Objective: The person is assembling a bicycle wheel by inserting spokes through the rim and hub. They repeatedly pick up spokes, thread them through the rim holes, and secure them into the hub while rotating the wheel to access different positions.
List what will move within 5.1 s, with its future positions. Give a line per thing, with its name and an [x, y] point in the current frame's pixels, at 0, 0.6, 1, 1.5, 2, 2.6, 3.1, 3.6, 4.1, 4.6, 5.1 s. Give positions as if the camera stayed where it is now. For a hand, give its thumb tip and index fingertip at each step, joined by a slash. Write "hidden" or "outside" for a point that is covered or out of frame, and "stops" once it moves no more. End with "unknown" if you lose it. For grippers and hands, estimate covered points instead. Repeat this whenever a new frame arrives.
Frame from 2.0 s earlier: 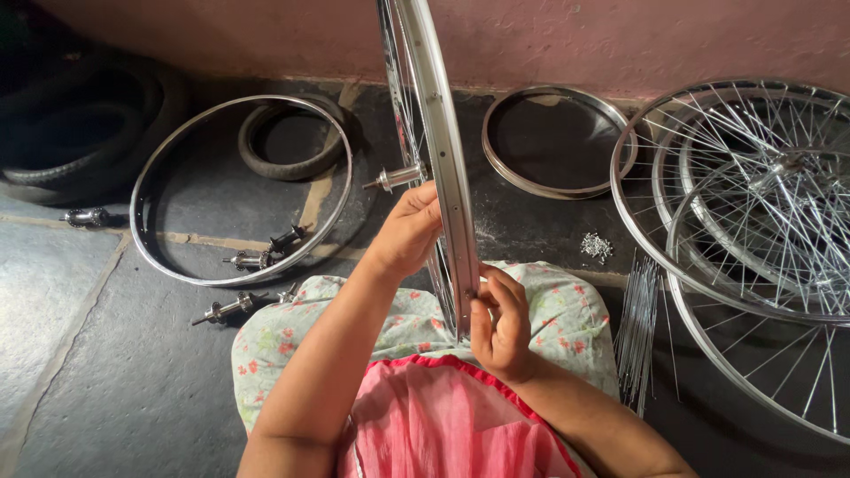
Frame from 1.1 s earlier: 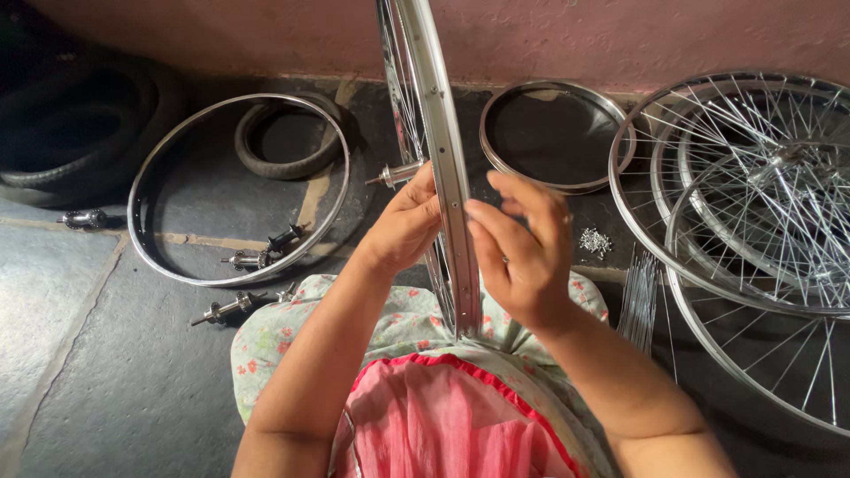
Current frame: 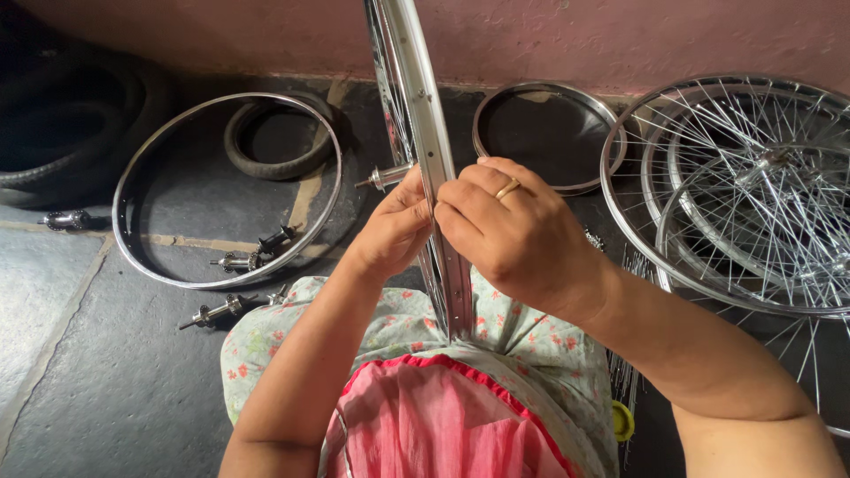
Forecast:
partly laced silver bicycle wheel: [418, 166] [420, 166] [420, 163] [420, 163] [422, 164] [416, 166] [415, 167] [421, 166] [436, 159] [380, 144] [407, 137]
left hand: [434, 200]/[456, 174] [428, 206]/[454, 176] [432, 209]/[448, 186] [429, 208]/[437, 201] [434, 209]/[440, 200] [433, 209]/[441, 200] [433, 197]/[452, 195] [437, 195]/[451, 202] [435, 192]/[421, 149] [317, 194]/[323, 127] [282, 193]/[307, 131]
right hand: [450, 219]/[445, 206] [451, 215]/[451, 209] [448, 215]/[443, 203] [450, 219]/[441, 202] [454, 222]/[449, 208] [447, 217]/[439, 206] [482, 272]/[485, 251] [481, 308]/[479, 285] [481, 307]/[478, 285] [478, 300]/[473, 281] [423, 228]/[411, 204]

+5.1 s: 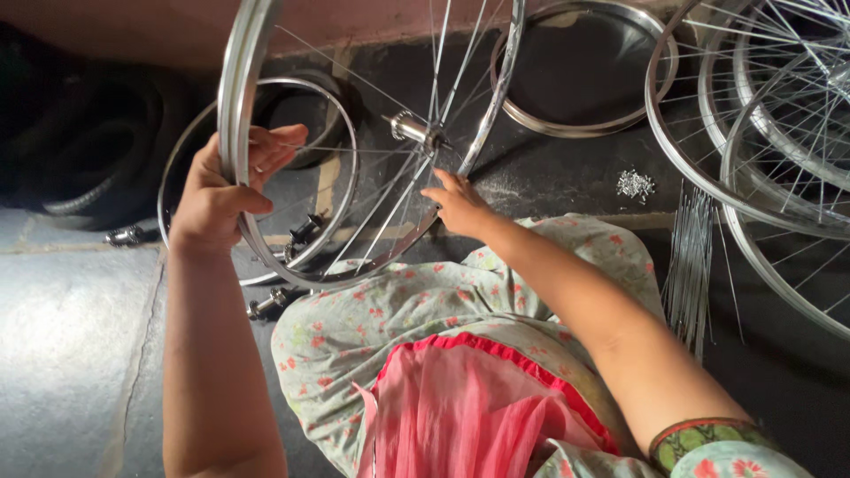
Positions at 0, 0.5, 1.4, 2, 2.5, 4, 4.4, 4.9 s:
partly laced silver bicycle wheel: [385, 122] [383, 108] [372, 118] [392, 121] [402, 118] [385, 109] [409, 84] [395, 98]
left hand: [261, 212]/[270, 140] [280, 190]/[284, 114] [314, 275]/[300, 216] [339, 298]/[331, 242] [353, 308]/[334, 250] [367, 270]/[364, 230] [374, 243]/[371, 196] [363, 250]/[362, 216]
right hand: [435, 208]/[418, 185] [403, 212]/[386, 205] [384, 147]/[345, 117] [408, 136]/[412, 141] [402, 136]/[396, 124] [664, 174]/[666, 161] [638, 178]/[639, 173] [660, 183]/[665, 174]

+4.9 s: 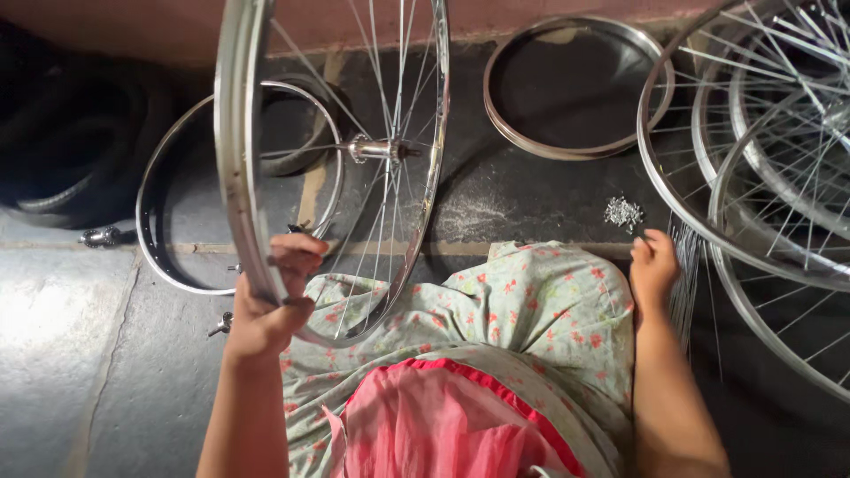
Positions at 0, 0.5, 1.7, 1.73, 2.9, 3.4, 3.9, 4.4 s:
partly laced silver bicycle wheel: [345, 146] [344, 167] [398, 188] [399, 185] [369, 212] [362, 217] [358, 221] [355, 210]
left hand: [304, 309]/[304, 273] [411, 266]/[403, 226] [445, 290]/[449, 288] [445, 291]/[450, 291] [435, 286]/[447, 286] [433, 284]/[444, 282] stops
right hand: [639, 230]/[645, 220] [447, 367]/[448, 360] [436, 391]/[438, 384] [438, 392]/[439, 385] [462, 322]/[458, 322] [433, 330]/[423, 323] [432, 325]/[414, 311] [432, 319]/[418, 316]

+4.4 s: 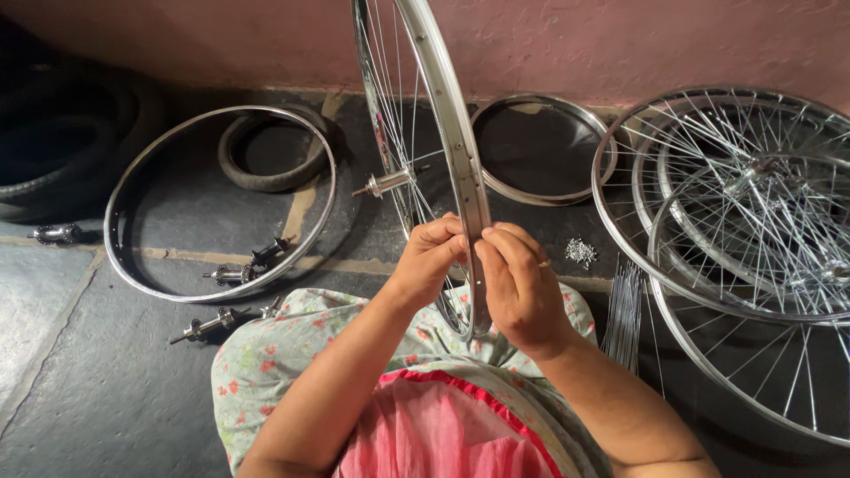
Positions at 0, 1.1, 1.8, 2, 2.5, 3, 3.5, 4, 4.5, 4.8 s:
left hand: [465, 241]/[475, 239] [462, 243]/[470, 242] [467, 241]/[472, 237] [471, 246]/[475, 238] [469, 242]/[473, 244] [475, 242]/[485, 247] [472, 239]/[483, 240] [469, 247]/[478, 252] [471, 248]/[480, 243] [469, 244]/[481, 256]
right hand: [482, 249]/[480, 237] [481, 248]/[477, 241] [482, 257]/[477, 248] [486, 264]/[483, 255] [488, 257]/[481, 247] [491, 263]/[484, 247] [488, 264]/[483, 246] [484, 291]/[512, 256] [487, 292]/[507, 258] [484, 294]/[504, 259]

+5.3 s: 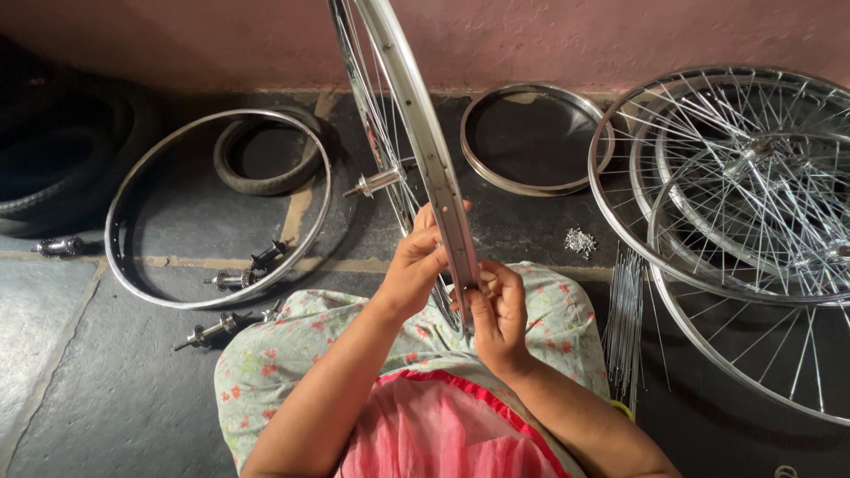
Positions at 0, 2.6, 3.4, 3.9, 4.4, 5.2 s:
partly laced silver bicycle wheel: [406, 169] [369, 133] [322, 133] [333, 140] [313, 139] [331, 164]
left hand: [456, 252]/[465, 249] [310, 34]/[299, 33] [295, 87]/[291, 85] [280, 105]/[278, 101] [286, 115]/[282, 109] [246, 120]/[239, 110]
right hand: [473, 292]/[482, 263] [570, 293]/[585, 270] [558, 282]/[564, 264] [765, 252]/[755, 246] [541, 280]/[547, 263] [543, 279]/[547, 264]

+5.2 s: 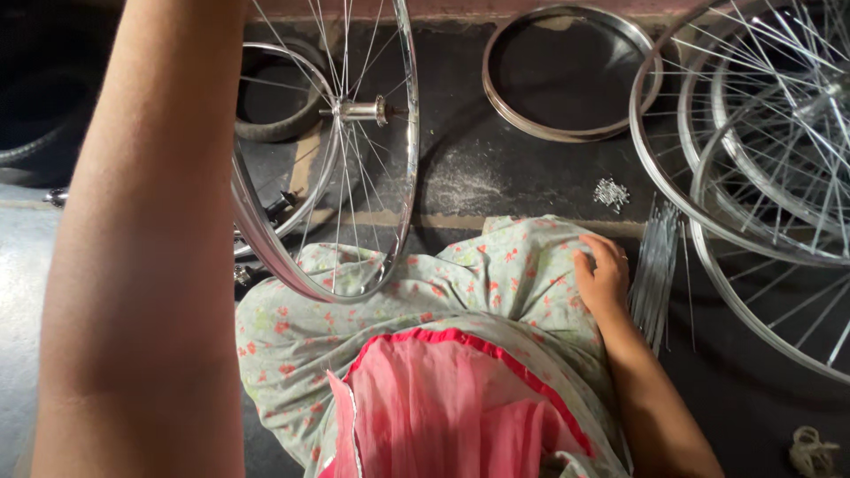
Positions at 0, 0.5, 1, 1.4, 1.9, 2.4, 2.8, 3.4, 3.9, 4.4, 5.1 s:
partly laced silver bicycle wheel: [325, 109] [341, 104] [355, 100] [323, 89] [323, 90] [349, 81] [348, 69] [328, 74] [335, 67] [351, 80] [358, 87]
thin steel spoke: [689, 289] [689, 289] [678, 286] [670, 283] [685, 273] [660, 201] [501, 185] [491, 148] [489, 99] [493, 117] [501, 119]
right hand: [576, 243]/[582, 226] [636, 302]/[722, 307] [624, 296]/[693, 279] [635, 286]/[655, 299] [659, 285]/[669, 291] [673, 187]/[687, 188] [520, 207]/[514, 203] [514, 168]/[506, 154] [454, 113]/[456, 111] [441, 118]/[445, 114] [434, 118]/[437, 111]

